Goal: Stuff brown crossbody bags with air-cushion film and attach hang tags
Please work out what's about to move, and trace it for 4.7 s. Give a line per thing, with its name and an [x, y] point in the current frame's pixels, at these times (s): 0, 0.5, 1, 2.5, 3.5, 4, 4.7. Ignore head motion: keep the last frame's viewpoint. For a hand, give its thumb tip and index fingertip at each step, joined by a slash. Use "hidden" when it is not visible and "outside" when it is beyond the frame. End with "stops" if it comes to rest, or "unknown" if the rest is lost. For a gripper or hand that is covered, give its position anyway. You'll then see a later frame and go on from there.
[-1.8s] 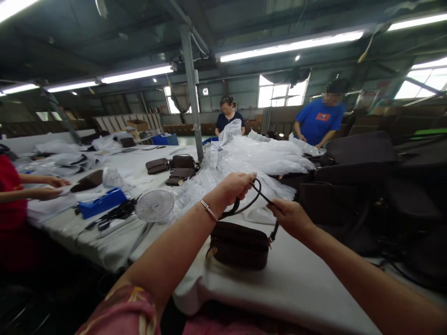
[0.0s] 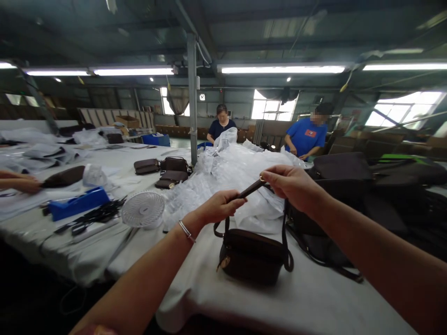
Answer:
brown crossbody bag: [253, 257] [246, 256] [248, 253] [248, 249] [249, 250] [247, 249] [243, 252]
left hand: [246, 201]/[246, 203] [227, 222]/[225, 229] [242, 197]/[239, 203] [222, 169]/[221, 177] [266, 196]/[263, 198] [265, 199]/[261, 191] [220, 228]/[217, 228]
right hand: [259, 175]/[261, 181] [263, 166]/[267, 171] [261, 162]/[264, 165] unknown

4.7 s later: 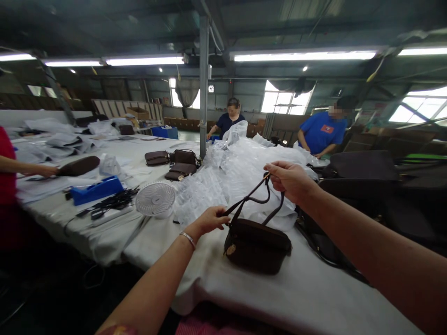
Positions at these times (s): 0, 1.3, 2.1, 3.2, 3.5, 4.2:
left hand: [231, 222]/[228, 221] [217, 220]/[217, 216] [218, 217]/[220, 220] [266, 187]/[263, 185] [277, 178]/[272, 180] [234, 221]/[235, 218]
right hand: [263, 167]/[267, 171] [266, 177]/[271, 181] [268, 180]/[273, 184] [264, 159]/[264, 162] [266, 161]/[265, 164] [303, 243]/[303, 252]

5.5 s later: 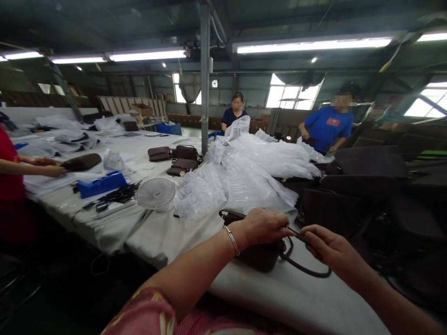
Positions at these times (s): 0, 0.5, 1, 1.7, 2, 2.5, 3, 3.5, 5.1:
left hand: [294, 238]/[284, 225] [259, 221]/[259, 219] [242, 216]/[245, 214] [226, 217]/[231, 215] [226, 217]/[232, 213] [234, 174]/[236, 182] [182, 174]/[183, 179] [251, 178]/[249, 186] [265, 194]/[255, 169]
right hand: [303, 232]/[299, 238] [287, 215]/[288, 226] [299, 206]/[302, 217] [302, 239]/[301, 248] [301, 242]/[298, 251] [295, 216]/[291, 216] [335, 218]/[335, 219] [251, 171]/[252, 173] [250, 178]/[254, 180]

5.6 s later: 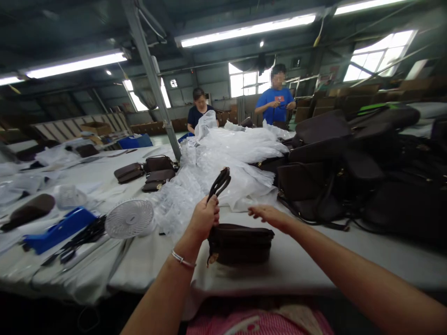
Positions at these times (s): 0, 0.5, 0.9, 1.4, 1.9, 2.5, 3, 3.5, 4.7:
brown crossbody bag: [240, 245] [251, 247] [252, 240] [254, 245] [250, 257] [245, 267] [240, 271] [242, 271] [247, 265]
white paper strip: hidden hidden hidden [264, 219] hidden hidden [227, 223] [233, 220] [231, 217]
left hand: [220, 194]/[217, 204] [223, 194]/[221, 204] [226, 193]/[224, 204] [230, 195]/[226, 204] [234, 202]/[232, 196] [237, 213]/[222, 195] [213, 204]/[221, 213] [220, 208]/[224, 211] [226, 214]/[228, 212]
right hand: [250, 208]/[246, 213] [260, 196]/[260, 200] [265, 200]/[263, 203] [274, 223]/[276, 224] [248, 211]/[250, 213] [232, 206]/[238, 213] [223, 218]/[227, 224] [231, 211]/[232, 225] [224, 209]/[228, 209]

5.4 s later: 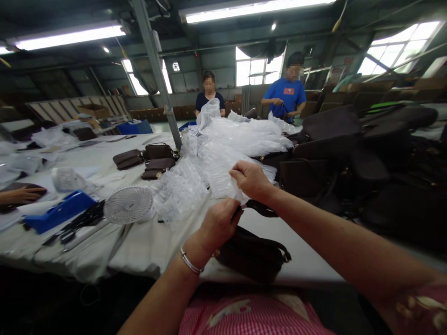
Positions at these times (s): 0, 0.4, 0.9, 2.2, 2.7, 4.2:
brown crossbody bag: [251, 255] [244, 246] [244, 246] [238, 228] [243, 226] [233, 214]
white paper strip: [240, 195] [227, 195] [207, 195] [190, 233] hidden hidden
left hand: [240, 211]/[241, 211] [218, 187]/[217, 195] [234, 200]/[238, 196] [204, 226]/[200, 216] [237, 257]/[245, 250] [236, 235]/[231, 236]
right hand: [231, 171]/[234, 177] [242, 227]/[244, 219] [258, 250]/[246, 240] [259, 219]/[253, 219] [283, 236]/[276, 231] unknown

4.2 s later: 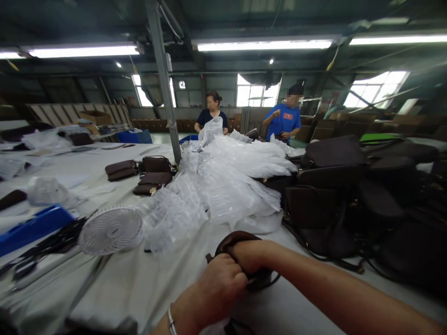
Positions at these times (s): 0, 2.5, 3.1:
brown crossbody bag: [241, 259] hidden outside
air-cushion film sheet: [175, 212] [242, 299] [275, 293]
left hand: [246, 291]/[239, 292] [202, 285]/[205, 274] [244, 332]/[229, 278]

